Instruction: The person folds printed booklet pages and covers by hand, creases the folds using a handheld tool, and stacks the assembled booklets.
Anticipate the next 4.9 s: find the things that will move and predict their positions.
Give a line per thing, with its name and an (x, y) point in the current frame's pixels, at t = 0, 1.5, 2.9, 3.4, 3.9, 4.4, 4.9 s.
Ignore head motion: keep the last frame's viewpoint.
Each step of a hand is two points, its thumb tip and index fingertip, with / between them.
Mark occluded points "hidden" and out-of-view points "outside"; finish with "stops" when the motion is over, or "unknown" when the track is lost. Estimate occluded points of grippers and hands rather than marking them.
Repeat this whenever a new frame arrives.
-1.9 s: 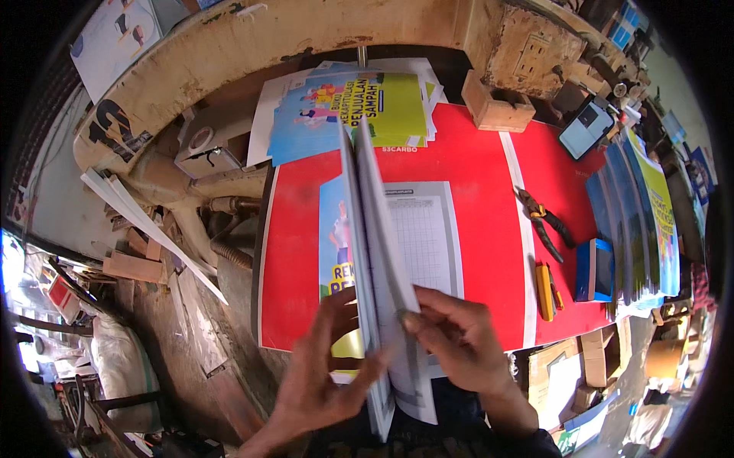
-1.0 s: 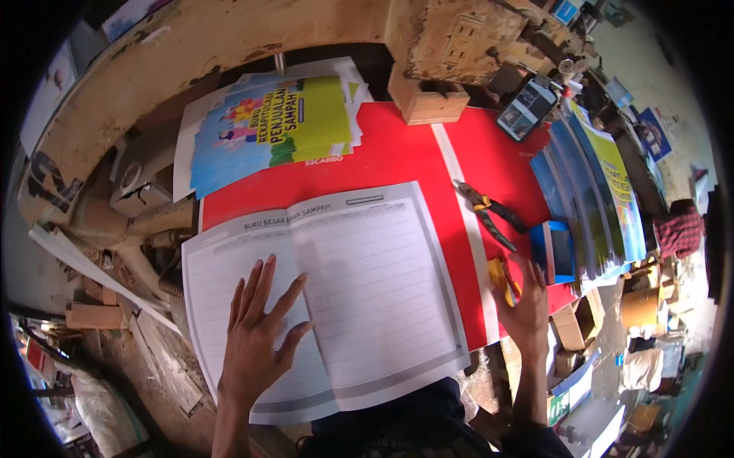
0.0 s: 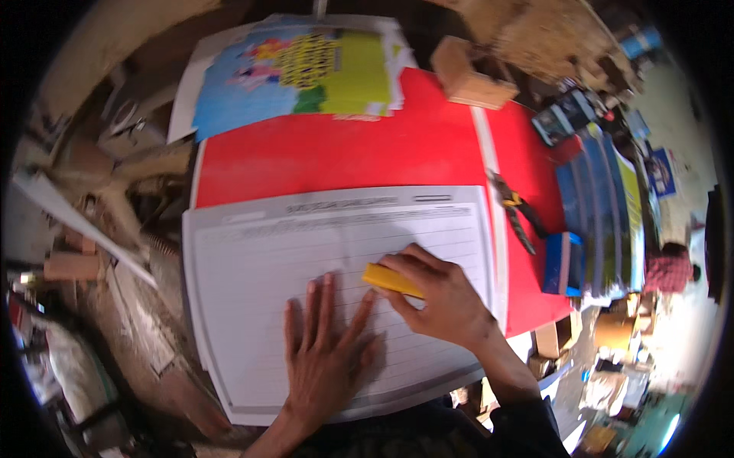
ledger booklet with blue-green cover: (347, 300) (346, 297) (344, 296) (346, 297) (354, 304) (349, 292) (344, 279)
yellow utility knife: (396, 282) (389, 246) (386, 259) (391, 261) (361, 262) (345, 310) (438, 295)
left hand: (366, 346)/(361, 297) (383, 346)/(383, 301) (386, 342)/(383, 298) (361, 299)/(350, 230) (342, 300)/(337, 233) unknown
right hand: (388, 289)/(386, 262) (373, 262)/(365, 238) (381, 268)/(368, 246) (375, 275)/(368, 253) (349, 281)/(344, 259) (357, 311)/(342, 298) (416, 311)/(424, 277)

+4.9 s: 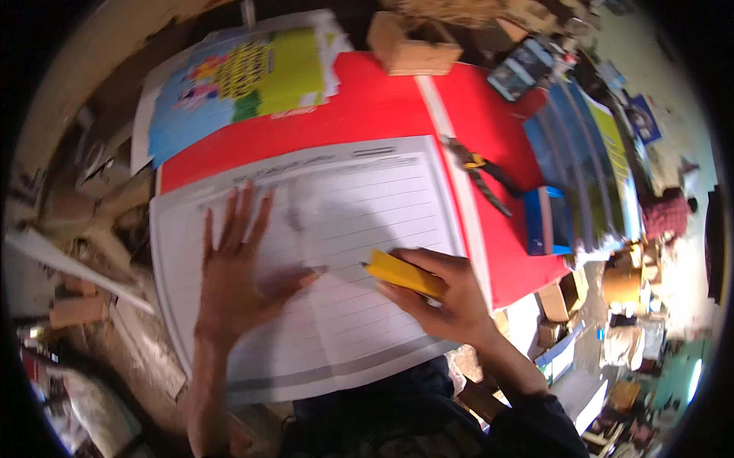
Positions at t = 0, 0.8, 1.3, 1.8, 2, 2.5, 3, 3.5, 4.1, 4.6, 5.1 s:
ledger booklet with blue-green cover: (310, 271) (292, 272) (286, 270) (287, 272) (288, 272) (291, 273) (286, 275) stops
yellow utility knife: (406, 275) (370, 308) (372, 303) (359, 309) (362, 303) (371, 294) (368, 306) (362, 310) (376, 301) stops
left hand: (309, 277)/(268, 195) (363, 354)/(301, 298) (364, 351)/(303, 295) unknown
right hand: (384, 295)/(387, 257) (372, 312)/(345, 295) (376, 304)/(351, 292) (372, 300)/(339, 294) (360, 310)/(337, 291) (354, 309)/(345, 283) (374, 307)/(341, 294) (369, 305)/(343, 296) (375, 305)/(347, 291) (373, 304)/(341, 291) (368, 306)/(341, 291)

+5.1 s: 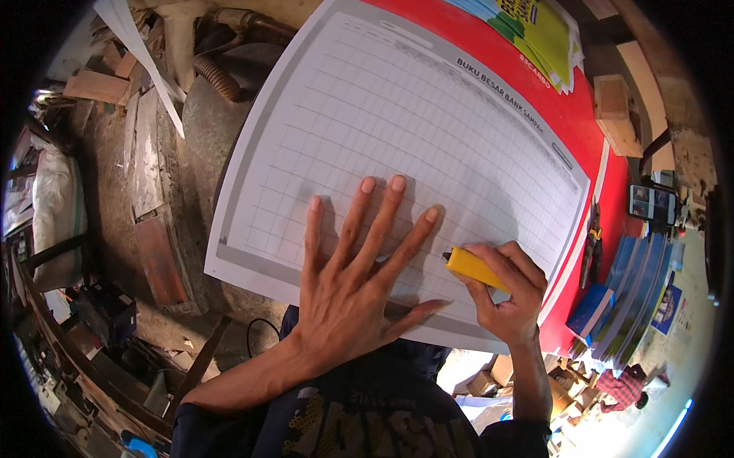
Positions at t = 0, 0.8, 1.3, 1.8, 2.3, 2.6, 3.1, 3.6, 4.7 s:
ledger booklet with blue-green cover: (415, 183) (420, 185) (434, 194) (594, 261) (497, 211) (456, 219) (448, 214) (435, 199) (440, 206)
yellow utility knife: (477, 269) (456, 284) (582, 293) (587, 305) (592, 321) (592, 321) (536, 243) (518, 199) (527, 209)
right hand: (467, 274)/(468, 247) (453, 295)/(450, 277) (575, 286)/(593, 275) (559, 291)/(628, 273) (556, 299)/(552, 298) (548, 304)/(577, 293) (510, 247)/(525, 213) (498, 212)/(503, 177) (499, 217)/(510, 183)

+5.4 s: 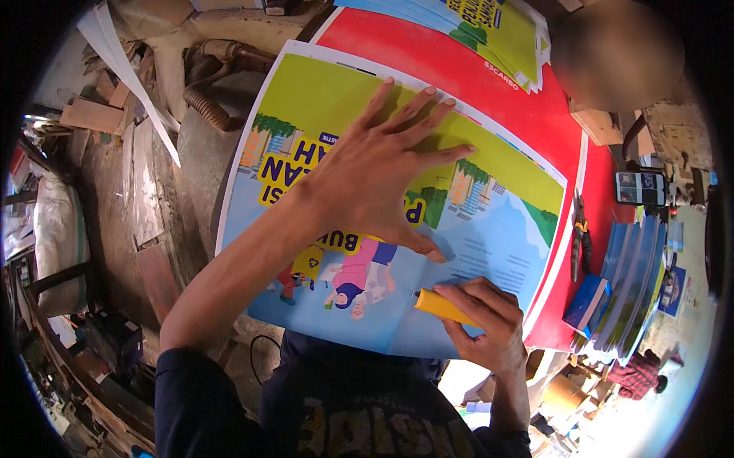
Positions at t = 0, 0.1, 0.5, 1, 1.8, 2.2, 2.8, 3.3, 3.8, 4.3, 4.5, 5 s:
ledger booklet with blue-green cover: (407, 212) (405, 210) (404, 210) (407, 215) (411, 224) (417, 221) (425, 228) (409, 221) (413, 222) (385, 231) (473, 249) (664, 192)
yellow utility knife: (447, 309) (443, 310) (452, 305) (522, 303) (558, 300) stops
right hand: (447, 317)/(441, 287) (448, 321)/(439, 290) (437, 311)/(441, 280) (504, 305)/(513, 280) (438, 188)/(439, 173) (561, 233)/(566, 231) (593, 304)/(597, 290) (399, 291)/(408, 289) (546, 291)/(559, 281) (469, 375)/(512, 317) (543, 369)/(579, 328) unknown

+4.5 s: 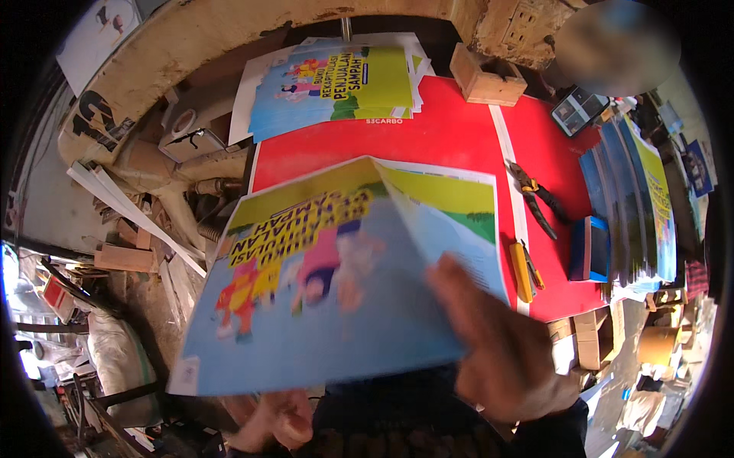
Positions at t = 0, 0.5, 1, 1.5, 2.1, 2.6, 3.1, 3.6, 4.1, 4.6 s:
ledger booklet with blue-green cover: (373, 269) (462, 120) (387, 192) (359, 268) (364, 266) (359, 267) (361, 268) (370, 271) (344, 232) (353, 239)
left hand: (268, 365)/(290, 332) (234, 161)/(214, 47) (260, 152)/(232, 72) (301, 317)/(277, 272) (321, 313)/(301, 277) (327, 300)/(306, 260) (228, 287)/(221, 276) (288, 357)/(287, 356) (176, 312)/(244, 266) (329, 294)/(354, 256)
right hand: (445, 333)/(430, 285) (666, 108)/(628, 84) (541, 174)/(514, 151) (432, 263)/(429, 243) (422, 259)/(421, 251) (620, 247)/(623, 239) (536, 262)/(538, 237) (307, 400)/(282, 353) (478, 278)/(462, 234) (459, 274)/(465, 227)

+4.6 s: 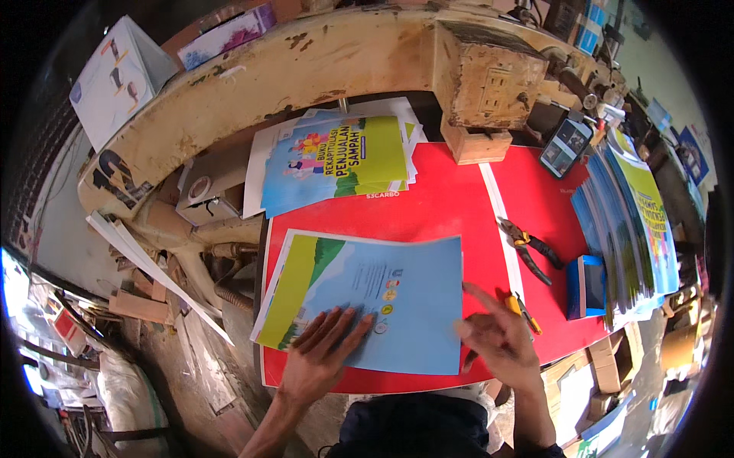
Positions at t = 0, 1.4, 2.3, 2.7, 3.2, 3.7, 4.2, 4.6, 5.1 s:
ledger booklet with blue-green cover: (365, 303) (348, 190) (351, 157) stops
left hand: (344, 352)/(366, 319) (324, 210)/(321, 208) (370, 222)/(359, 201) (382, 215)/(374, 199) (383, 217)/(380, 210) (378, 220)/(378, 213) (377, 223)/(377, 215) (375, 223)/(374, 216) (384, 223)/(384, 213)
right hand: (458, 331)/(464, 287) (552, 219)/(565, 197) (567, 157)/(581, 139) (568, 162)/(581, 151) (572, 166)/(582, 148) (633, 237)/(646, 231) (590, 190)/(600, 165) (607, 184)/(628, 166) (610, 196)/(622, 185)

